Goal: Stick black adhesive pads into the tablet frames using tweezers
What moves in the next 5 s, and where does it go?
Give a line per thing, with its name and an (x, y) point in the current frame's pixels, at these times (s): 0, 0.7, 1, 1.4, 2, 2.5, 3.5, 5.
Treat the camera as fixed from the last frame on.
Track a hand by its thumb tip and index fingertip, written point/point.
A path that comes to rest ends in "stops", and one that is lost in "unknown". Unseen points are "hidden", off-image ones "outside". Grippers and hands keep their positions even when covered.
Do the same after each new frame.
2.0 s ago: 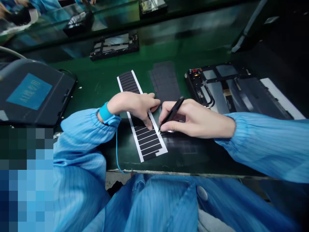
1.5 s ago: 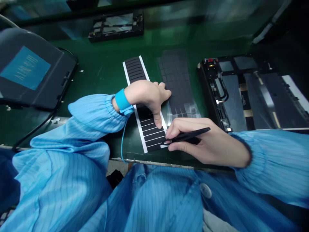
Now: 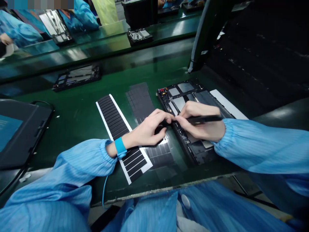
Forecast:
black tweezers: (200, 119) (204, 110) (205, 109) (225, 99) (159, 111) (158, 110) (180, 91) (182, 88)
left hand: (164, 129)/(171, 125) (163, 128)/(169, 124) (162, 128)/(170, 124) (170, 132)/(176, 134) (149, 128)/(149, 123) (149, 128)/(149, 124) (165, 127)/(167, 128) (175, 150)/(178, 147)
right hand: (177, 120)/(187, 125) (176, 117)/(189, 122) (177, 118)/(189, 122) (189, 104)/(201, 110) (150, 121)/(152, 122) (149, 120)/(151, 122) (171, 95)/(176, 102) (174, 88)/(178, 95)

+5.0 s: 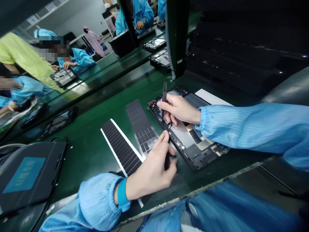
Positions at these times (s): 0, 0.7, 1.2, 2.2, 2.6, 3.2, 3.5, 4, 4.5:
black tweezers: (164, 101) (200, 86) (187, 92) (180, 93) (183, 91) (233, 105) (245, 94) (165, 142) (151, 141)
black tablet frame: (188, 126) (185, 112) (98, 105) (90, 107) (90, 107) (90, 107) (90, 107) (90, 107) hidden
black tablet frame: (162, 59) (162, 59) (162, 59) (156, 60) (153, 62) (189, 122) (180, 124) stops
left hand: (172, 159)/(174, 156) (157, 89)/(143, 94) (92, 96)/(94, 97) (152, 69)/(151, 71) (138, 63)/(137, 63) (179, 156)/(168, 131) (152, 149)/(152, 143) (153, 148)/(150, 141) (147, 152)/(148, 146)
right hand: (156, 103)/(162, 107) (190, 75)/(196, 85) (178, 91)/(186, 99) (173, 94)/(182, 103) (176, 92)/(184, 101) (214, 113)/(213, 110) (219, 99)/(217, 108) (156, 156)/(158, 152) (142, 157)/(147, 154)

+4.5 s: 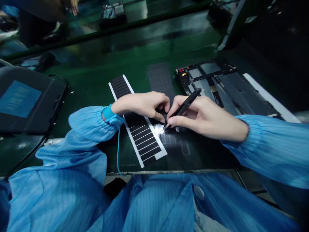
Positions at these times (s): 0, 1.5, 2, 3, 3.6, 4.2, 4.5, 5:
black tweezers: (182, 108) (243, 71) (248, 78) (247, 78) (239, 84) (237, 92) (247, 94) (190, 104)
left hand: (163, 122)/(166, 115) (182, 110)/(181, 107) (182, 112)/(190, 103) (182, 112)/(190, 105) (182, 112)/(198, 104) (181, 111)/(195, 107) (179, 107)/(185, 106) (171, 123)/(161, 113)
right hand: (166, 123)/(168, 122) (207, 85)/(222, 88) (209, 88)/(218, 95) (207, 89)/(207, 90) (200, 98)/(214, 98) (202, 101)/(211, 102) (198, 109)/(202, 107) (175, 119)/(181, 118)

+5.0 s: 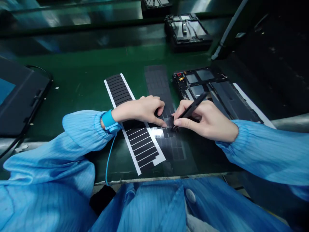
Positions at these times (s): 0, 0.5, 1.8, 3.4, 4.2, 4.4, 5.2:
black tweezers: (190, 110) (205, 99) (208, 72) (209, 42) hidden hidden (302, 100)
black tablet frame: (215, 103) (215, 103) (215, 103) outside (78, 34) stops
black tablet frame: (187, 32) (187, 32) (187, 32) (187, 32) (161, 16) (189, 39) (224, 103)
left hand: (169, 127)/(158, 116) (167, 127)/(157, 115) (180, 122)/(183, 123) outside (133, 16)/(136, 32) (159, 37)/(153, 58) (177, 128)/(170, 110)
right hand: (174, 123)/(180, 123) (186, 109)/(191, 111) (196, 76)/(197, 83) (198, 47)/(200, 52) (186, 4)/(186, 11) (220, 17)/(230, 23) (266, 100)/(242, 118)

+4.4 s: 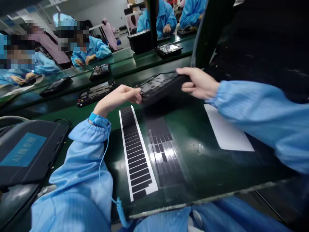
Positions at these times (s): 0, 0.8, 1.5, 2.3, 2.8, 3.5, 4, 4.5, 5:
black tweezers: hidden (242, 120) (171, 145) (166, 133) (222, 94) (216, 147) (208, 143) (213, 107) (210, 125)
white strip of black adhesive pads: (136, 151) (136, 151) (136, 151) (137, 146) (185, 142) (175, 143) (174, 144) (177, 144) (177, 144)
black tablet frame: (162, 86) (203, 121) stops
left hand: (141, 90)/(141, 100) (173, 151)/(165, 134) (149, 147)/(142, 137) (133, 149)/(132, 130) (165, 120)/(162, 125) (179, 150)/(183, 148) (186, 159)/(183, 150) (180, 135)/(179, 130) (181, 137)/(187, 125)
right hand: (178, 71)/(185, 73) (220, 123)/(216, 136) (160, 158)/(163, 155) (158, 135)/(168, 142) (209, 87)/(211, 102) (199, 159)/(203, 155) (196, 154)/(204, 153) (193, 110)/(198, 113) (187, 125)/(198, 126)

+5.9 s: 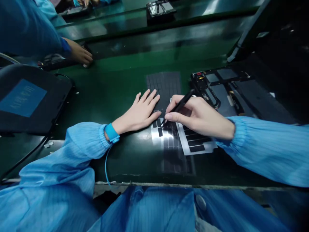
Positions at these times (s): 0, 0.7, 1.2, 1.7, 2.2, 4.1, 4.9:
black tweezers: (179, 106) (191, 93) (226, 76) (224, 76) (230, 72) (223, 86) (197, 100)
white strip of black adhesive pads: (194, 129) (194, 129) (194, 129) (194, 129) (194, 129) (194, 129) (196, 135)
black tablet frame: (234, 102) (234, 102) (234, 102) (234, 102) (234, 102) (120, 47) (118, 48)
left hand: (162, 114)/(161, 97) (163, 116)/(160, 97) (206, 123)/(203, 117) (202, 123)/(206, 121) (201, 122)/(204, 123) (111, 42)/(113, 44) (161, 101)/(155, 85)
right hand: (163, 118)/(168, 117) (176, 97)/(180, 101) (214, 78)/(219, 87) (215, 74)/(217, 83) (221, 72)/(221, 79) (214, 91)/(224, 95) (192, 111)/(196, 105)

